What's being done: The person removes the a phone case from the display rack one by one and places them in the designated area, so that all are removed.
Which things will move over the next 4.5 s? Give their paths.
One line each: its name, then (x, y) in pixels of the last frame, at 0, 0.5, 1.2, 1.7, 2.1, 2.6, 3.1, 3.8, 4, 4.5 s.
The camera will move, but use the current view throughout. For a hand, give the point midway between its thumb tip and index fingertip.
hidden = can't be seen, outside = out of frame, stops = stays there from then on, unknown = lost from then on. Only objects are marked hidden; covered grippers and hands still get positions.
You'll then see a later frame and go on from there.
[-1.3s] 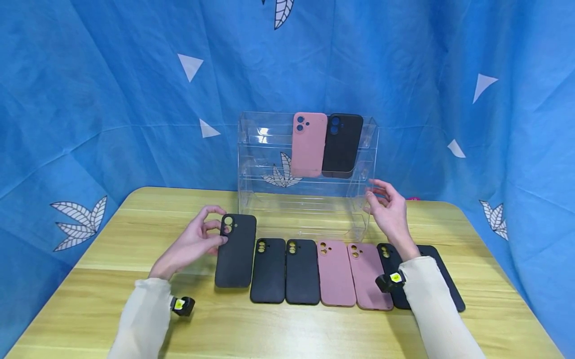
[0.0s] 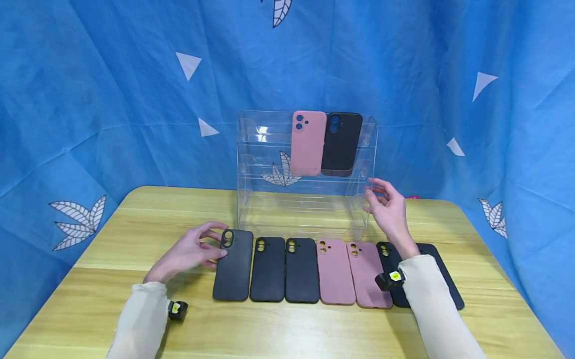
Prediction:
left hand: (231, 239) (233, 243) (233, 245) (233, 246) (232, 239) (237, 214) (247, 196) (271, 168) (276, 160) (287, 146)

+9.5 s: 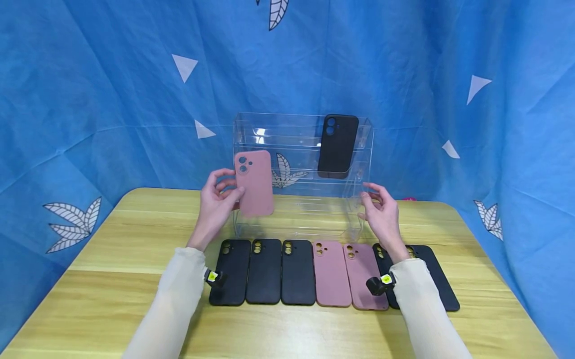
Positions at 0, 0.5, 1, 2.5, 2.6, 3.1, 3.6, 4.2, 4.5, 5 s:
pink phone case: (254, 183) (243, 192) (232, 199) (198, 246) (196, 251) (195, 261) (196, 269) stops
left hand: (241, 179) (230, 187) (219, 192) (189, 226) (188, 230) (190, 240) (194, 246) (193, 253) (193, 254) (195, 238)

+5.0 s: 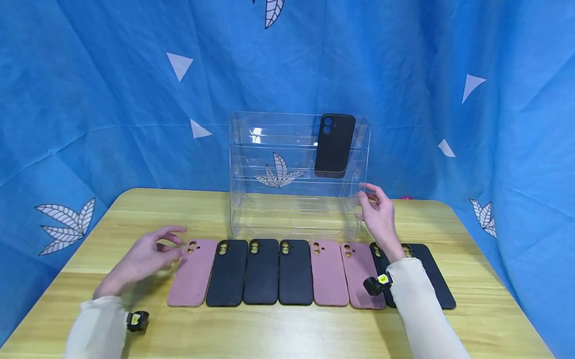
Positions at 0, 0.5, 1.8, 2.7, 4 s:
left hand: (191, 239) (204, 220) (265, 176) (299, 150) (321, 143)

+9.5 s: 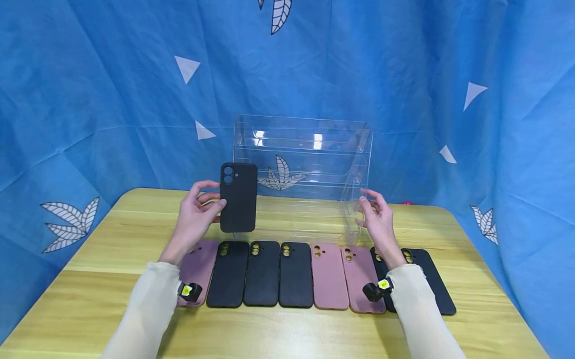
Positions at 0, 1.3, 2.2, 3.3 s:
black phone case: (239, 197) (197, 219) (168, 240) (159, 267)
left hand: (226, 192) (185, 211) (159, 224) (153, 248)

